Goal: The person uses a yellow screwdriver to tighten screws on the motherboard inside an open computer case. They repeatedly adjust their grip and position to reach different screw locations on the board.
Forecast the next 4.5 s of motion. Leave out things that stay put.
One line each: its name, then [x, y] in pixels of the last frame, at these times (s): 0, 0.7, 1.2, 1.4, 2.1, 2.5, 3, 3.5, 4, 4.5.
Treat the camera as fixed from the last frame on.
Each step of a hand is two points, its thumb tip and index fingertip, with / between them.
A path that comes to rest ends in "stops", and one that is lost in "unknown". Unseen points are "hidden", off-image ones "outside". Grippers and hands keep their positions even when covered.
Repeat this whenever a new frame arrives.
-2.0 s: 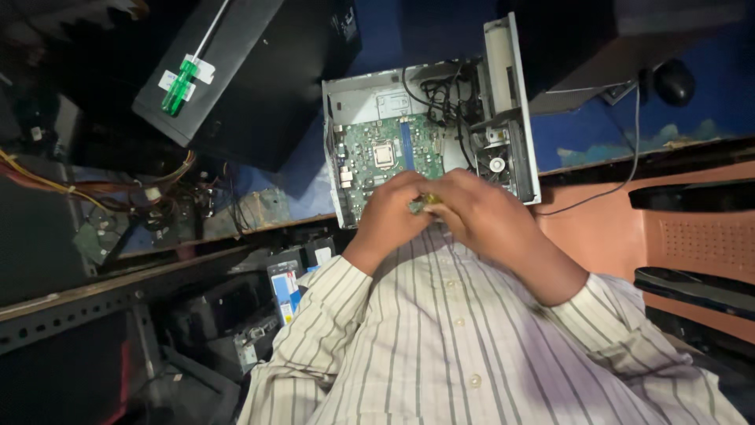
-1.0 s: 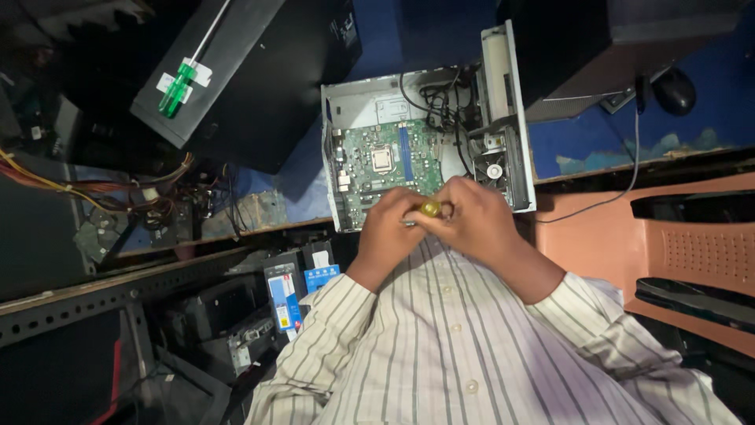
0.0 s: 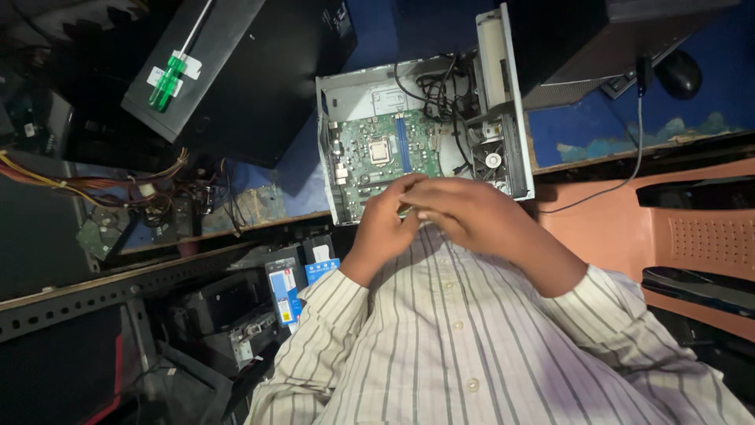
yellow screwdriver: [418, 209] [423, 223] [426, 208] [427, 215] [421, 200] [439, 223] [440, 229] [446, 229] [482, 206] [502, 233]
left hand: [422, 208]/[422, 177] [417, 225]/[430, 214] [420, 216]/[423, 195] [420, 219]/[427, 205] [419, 212]/[423, 188] [433, 227]/[433, 194] [431, 227]/[444, 206] [423, 235]/[423, 208] [344, 190]/[343, 184] [420, 133]/[418, 124]
right hand: [423, 220]/[404, 198] [424, 238]/[401, 209] [407, 221]/[431, 199] [418, 233]/[414, 207] [410, 210]/[414, 191] [432, 237]/[425, 206] [436, 231]/[427, 215] [445, 244]/[435, 217] [500, 221]/[507, 198] [514, 253]/[523, 230]

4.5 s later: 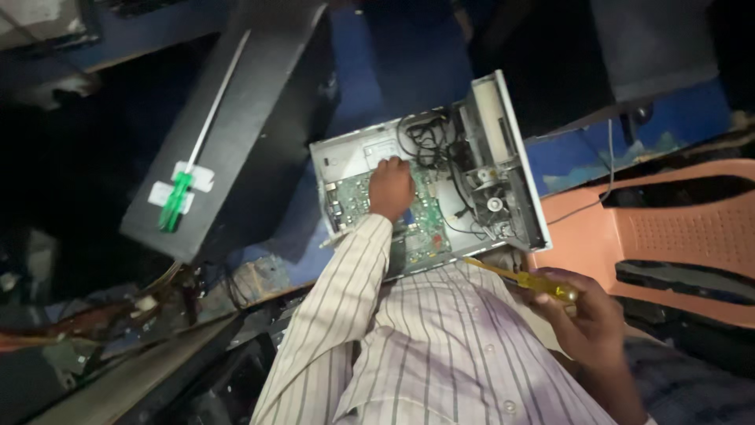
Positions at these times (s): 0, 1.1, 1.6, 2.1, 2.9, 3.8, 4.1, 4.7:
yellow screwdriver: [524, 279] [541, 259] [529, 267] [534, 270] [467, 198] [478, 218] [476, 225] [464, 225]
left hand: [413, 176]/[409, 167] [425, 176]/[410, 163] [424, 176]/[413, 163] [417, 199]/[413, 184] [278, 268]/[275, 261] [266, 244]/[263, 243] [270, 245]/[264, 240] [298, 243]/[291, 238]
right hand: [540, 298]/[545, 274] [548, 277]/[553, 254] [539, 285]/[546, 263] [555, 290]/[564, 271] [509, 219]/[486, 207] [514, 255]/[494, 237] [507, 259]/[491, 243] [503, 265]/[493, 251]

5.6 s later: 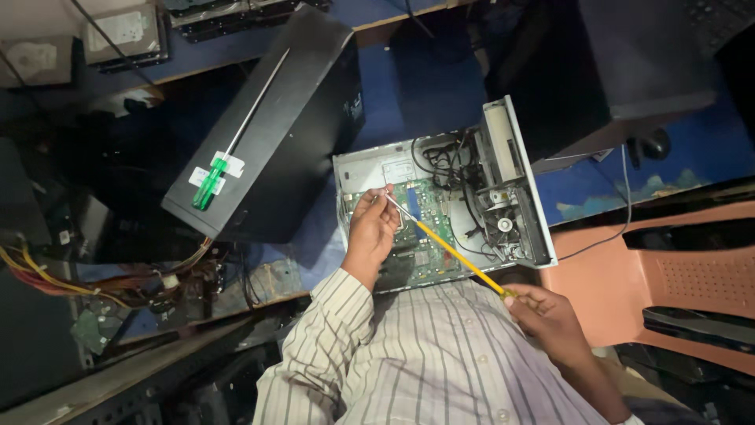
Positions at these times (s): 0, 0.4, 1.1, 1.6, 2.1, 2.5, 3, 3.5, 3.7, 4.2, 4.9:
yellow screwdriver: [462, 260] [459, 260] [457, 266] [456, 264] [456, 263] [454, 265] [461, 259] [494, 255] [499, 244] [492, 220] [483, 207]
left hand: [382, 196]/[377, 193] [379, 197]/[374, 197] [376, 205]/[370, 204] [373, 203]/[365, 203] [374, 204]/[368, 204] [374, 207]/[368, 201] [403, 216]/[405, 204] [446, 217]/[450, 207] [456, 213]/[458, 206] [462, 196]/[468, 194] [443, 197]/[446, 195]
right hand: [510, 303]/[501, 291] [508, 304]/[497, 294] [508, 302]/[493, 297] [509, 302]/[496, 297] [510, 295]/[491, 305] [505, 295]/[488, 306] [505, 298]/[494, 301] [527, 291]/[529, 270] [526, 271]/[526, 250] [515, 242]/[515, 229] [500, 216]/[502, 197]

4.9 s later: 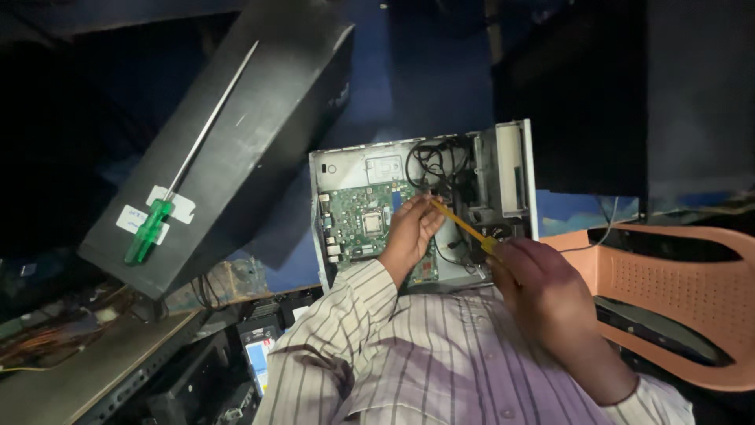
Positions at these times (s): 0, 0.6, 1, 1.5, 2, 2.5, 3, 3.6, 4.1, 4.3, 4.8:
yellow screwdriver: [471, 229] [460, 207] [461, 203] [462, 199] [463, 198] [461, 196] [464, 195] [461, 190] [437, 182] [427, 180] [432, 163]
left hand: [427, 198]/[430, 196] [422, 193]/[423, 194] [425, 196]/[425, 193] [425, 194]/[427, 191] [425, 193]/[428, 190] [423, 190]/[426, 192] [424, 189]/[427, 190] [423, 190]/[427, 190] [426, 213]/[417, 189] [436, 185]/[434, 162] [430, 186]/[435, 160]
right hand: [492, 264]/[498, 246] [469, 229]/[479, 204] [474, 223]/[480, 196] [465, 215]/[477, 200] [466, 212]/[481, 199] [468, 211]/[482, 194] [470, 208]/[480, 191] [462, 202]/[472, 180] [448, 182]/[463, 163] [433, 173]/[457, 159] [420, 176]/[452, 162]

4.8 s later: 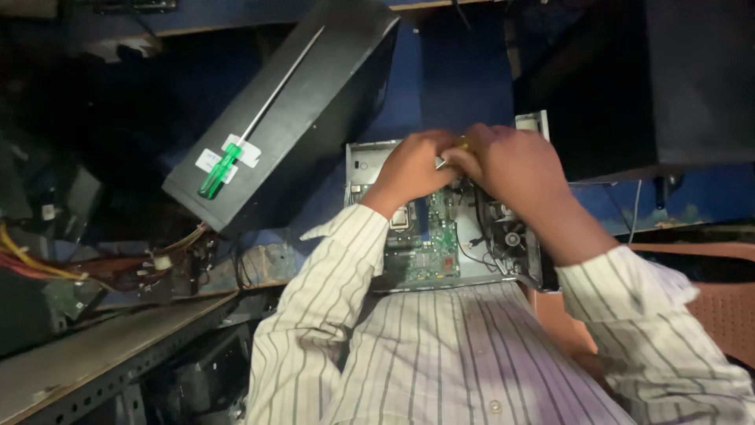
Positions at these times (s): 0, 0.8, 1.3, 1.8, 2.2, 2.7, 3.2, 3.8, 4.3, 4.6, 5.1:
yellow screwdriver: [458, 148] [450, 142] [447, 143] [452, 142] [446, 151] [445, 149] [441, 150] stops
left hand: [455, 171]/[460, 148] [453, 159]/[456, 141] [448, 156]/[448, 137] [454, 161]/[457, 149] [448, 164]/[452, 131] [448, 155]/[446, 114] [450, 154]/[445, 126] [443, 155]/[441, 128] [443, 154]/[449, 144] [448, 157]/[450, 142] [442, 153]/[444, 139]
right hand: [447, 155]/[476, 146] [438, 149]/[482, 148] [432, 140]/[471, 141] [435, 139]/[472, 139] [441, 150]/[451, 139] [454, 160]/[436, 132] [453, 165]/[438, 148] [447, 162]/[439, 151] [436, 139]/[444, 129] [439, 136]/[464, 137] [451, 151]/[452, 139]

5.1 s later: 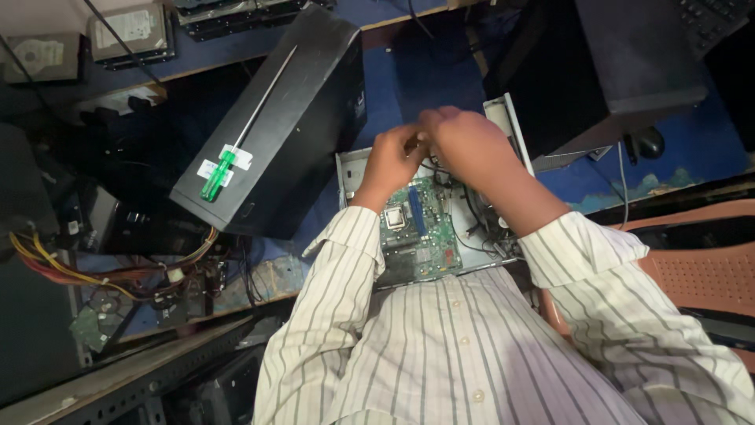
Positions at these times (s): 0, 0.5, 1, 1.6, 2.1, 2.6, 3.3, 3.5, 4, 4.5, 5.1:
yellow screwdriver: [419, 142] [417, 144] [427, 140] [476, 224] [453, 246] [451, 241] [452, 244] [452, 243] [456, 246] [458, 246] [467, 228]
left hand: [426, 146]/[425, 133] [419, 148]/[426, 138] [429, 159]/[433, 157] [346, 254]/[345, 247] [380, 256]/[380, 249] [394, 256]/[395, 247] [416, 250]/[416, 243] [417, 247]/[417, 243] [410, 250]/[418, 246] [417, 252]/[423, 246] [347, 247]/[345, 237]
right hand: [431, 139]/[430, 128] [419, 135]/[437, 131] [416, 139]/[439, 134] [535, 225]/[519, 242] [508, 284]/[494, 271] [492, 303]/[476, 285] [495, 307]/[482, 292] [493, 309]/[481, 294] [491, 306]/[480, 292] [491, 301]/[481, 287] [497, 281]/[496, 287]

